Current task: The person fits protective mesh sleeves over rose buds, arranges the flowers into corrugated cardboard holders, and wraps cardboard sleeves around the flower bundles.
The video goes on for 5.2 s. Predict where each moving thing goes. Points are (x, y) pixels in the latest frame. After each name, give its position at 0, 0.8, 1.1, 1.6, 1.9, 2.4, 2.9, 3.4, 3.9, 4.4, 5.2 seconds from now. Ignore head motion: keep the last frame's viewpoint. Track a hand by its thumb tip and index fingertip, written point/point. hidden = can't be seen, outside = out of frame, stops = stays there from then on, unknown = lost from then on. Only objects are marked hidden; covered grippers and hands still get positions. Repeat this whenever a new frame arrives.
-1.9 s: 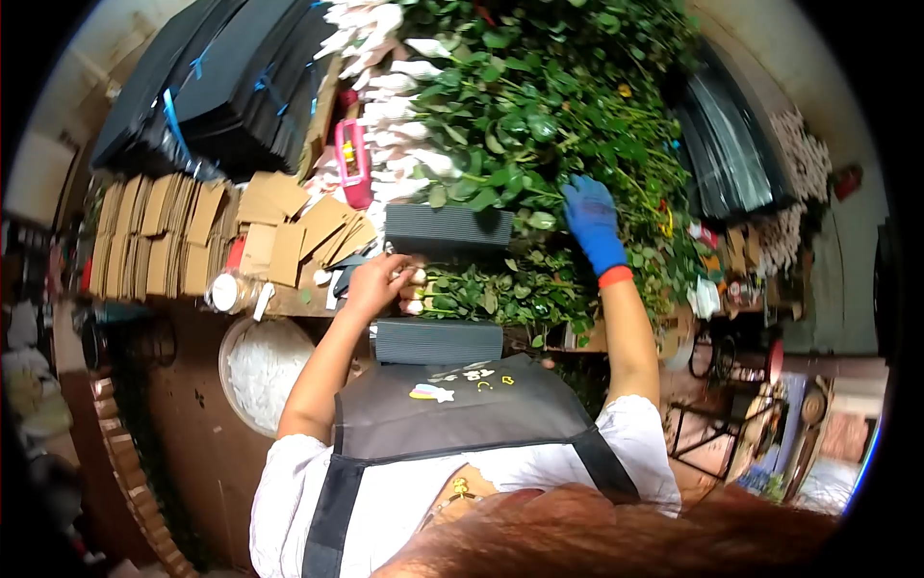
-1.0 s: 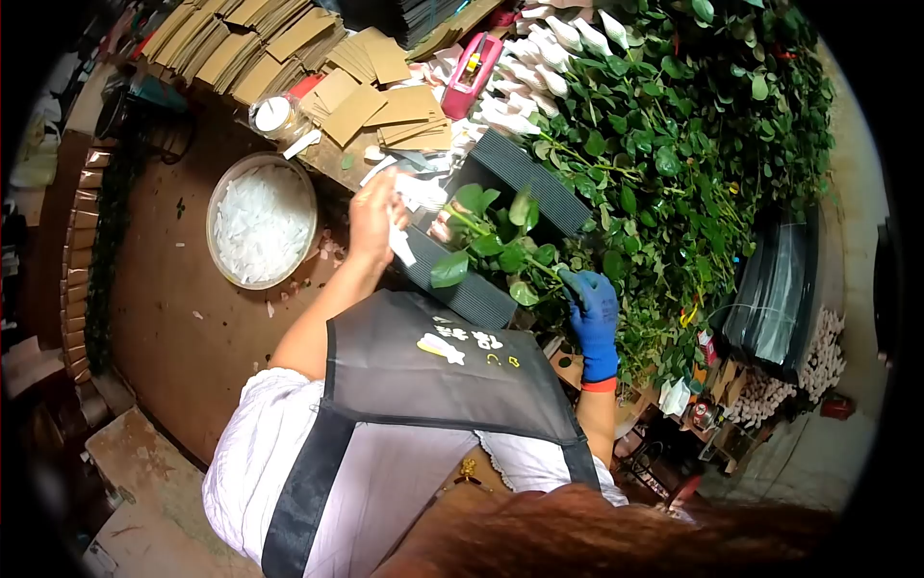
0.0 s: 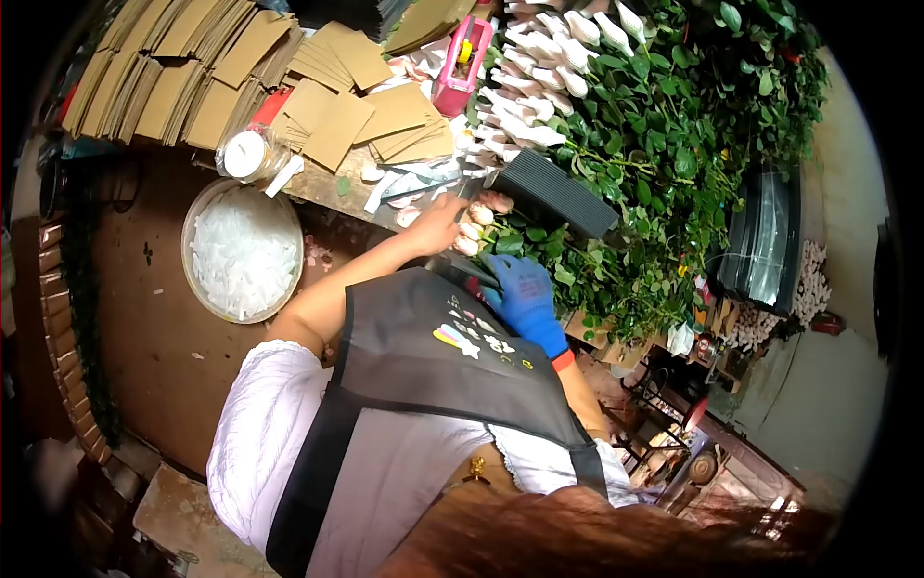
left hand: (450, 225)/(467, 207) (464, 256)/(465, 212) (476, 241)/(470, 198) (478, 230)/(477, 214) (478, 226)/(470, 199) (489, 220)/(472, 197) (486, 217)/(473, 201) (486, 217)/(472, 199) (456, 134)/(448, 121) outside (474, 208)/(460, 211)
right hand: (480, 293)/(483, 257) (482, 247)/(482, 229) (491, 237)/(494, 222) (503, 238)/(511, 221) (498, 219)/(501, 213) (492, 229)/(497, 210) (505, 229)/(504, 206) (501, 233)/(502, 213) (512, 246)/(517, 218) (537, 236)/(537, 204) (558, 280)/(560, 270)

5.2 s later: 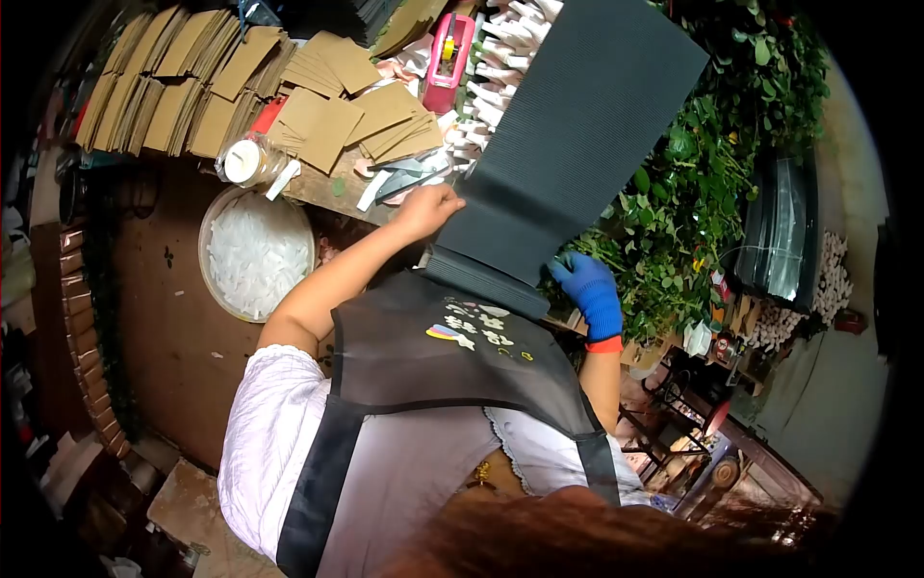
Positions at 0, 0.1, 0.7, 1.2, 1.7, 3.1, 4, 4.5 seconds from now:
brown cardboard square: hidden hidden hidden hidden (355, 107) (530, 237) stops
pale pink leafy rose: hidden hidden hidden hidden hidden hidden (676, 125) (658, 135)
left hand: (462, 203)/(450, 206) (457, 202)/(442, 205) (483, 249)/(507, 214) (482, 253)/(503, 214) (490, 248)/(510, 210) (477, 233)/(480, 227) stops
right hand: (552, 273)/(556, 264) (522, 253)/(519, 235) (493, 255)/(492, 233) (478, 167)/(478, 142) (397, 134)/(398, 130) (710, 166)/(721, 154) (727, 207)/(738, 198) (716, 204)/(729, 171)

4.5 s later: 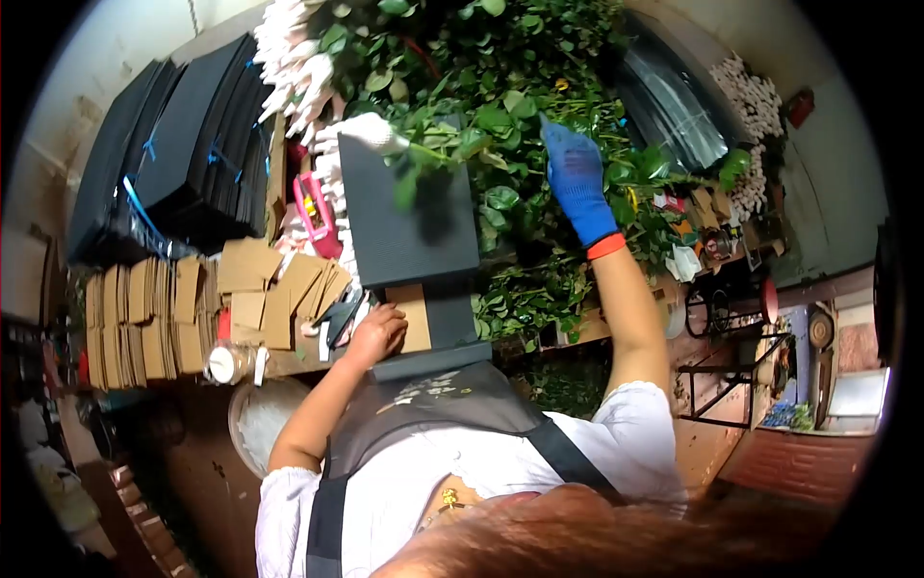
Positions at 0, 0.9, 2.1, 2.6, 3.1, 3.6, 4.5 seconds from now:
pale pink leafy rose: (469, 152) (412, 229) (478, 331) stops
pale pink leafy rose: hidden hidden (494, 272) (479, 318) stops
pale pink leafy rose: hidden hidden hidden hidden (529, 69) (488, 301) (483, 301)
left hand: (403, 331)/(404, 324) (406, 339)/(405, 316) (410, 352)/(409, 324) (409, 344)/(411, 321) (407, 334)/(411, 320) (408, 332)/(400, 299) (410, 332)/(407, 307)
right hand: (558, 156)/(541, 122) (562, 239)/(533, 220) (574, 244)/(558, 235) (527, 236)/(528, 226) (621, 145)/(617, 125) (560, 292)/(550, 284) (583, 154)/(585, 146)

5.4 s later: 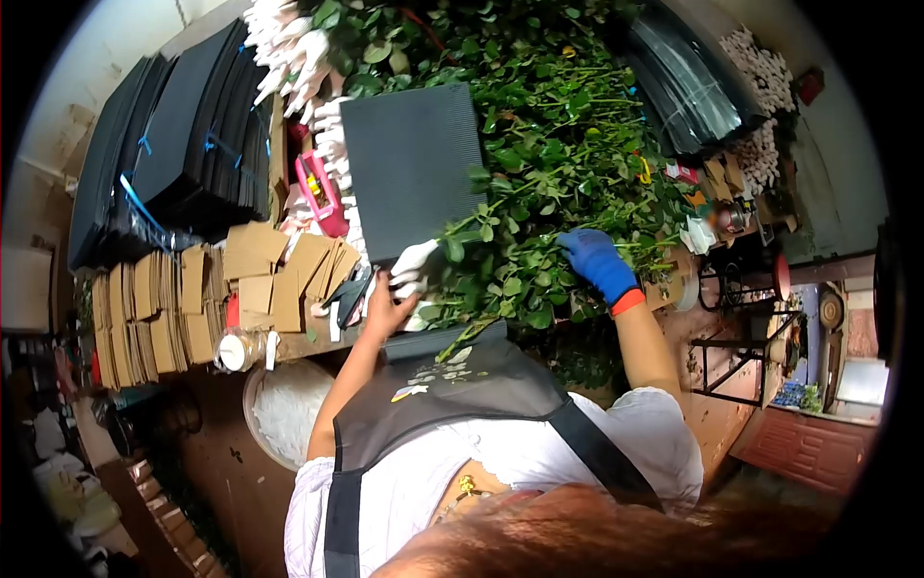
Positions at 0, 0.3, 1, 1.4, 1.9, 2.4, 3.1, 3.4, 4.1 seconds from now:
pale pink leafy rose: (498, 249) (508, 255) (480, 269) hidden hidden hidden hidden hidden hidden
pale pink leafy rose: (491, 214) (504, 226) (507, 256) (460, 269) (464, 263) (464, 263) (469, 262) stops
bunch of white mesh sleeves: hidden hidden hidden hidden hidden (416, 269) (400, 274) (358, 307) (361, 296)
left hand: (414, 294)/(395, 275) (417, 296)/(407, 273) (418, 294)/(407, 269) (420, 297)/(413, 277) (419, 294)/(413, 284) (419, 293)/(414, 275) (392, 275)/(392, 283) (346, 289)/(346, 299) (374, 291)/(366, 298)
right hand: (561, 254)/(557, 246) (575, 242)/(571, 229) (554, 207)/(540, 192) (549, 244)/(529, 232) (482, 333)/(459, 300) (496, 313)/(484, 276) (435, 270)/(447, 260) (435, 275)/(451, 266) (440, 284)/(457, 266)

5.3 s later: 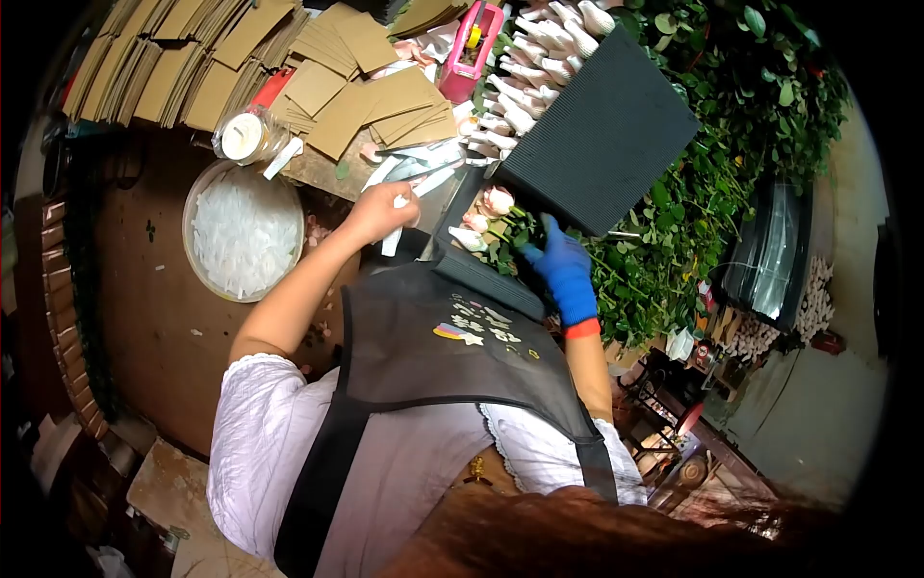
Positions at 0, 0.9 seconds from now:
bunch of white mesh sleeves: (396, 224) (295, 221)
left hand: (417, 207)/(408, 209) (304, 221)/(291, 227)
right hand: (522, 247)/(542, 223) (491, 249)/(494, 252)

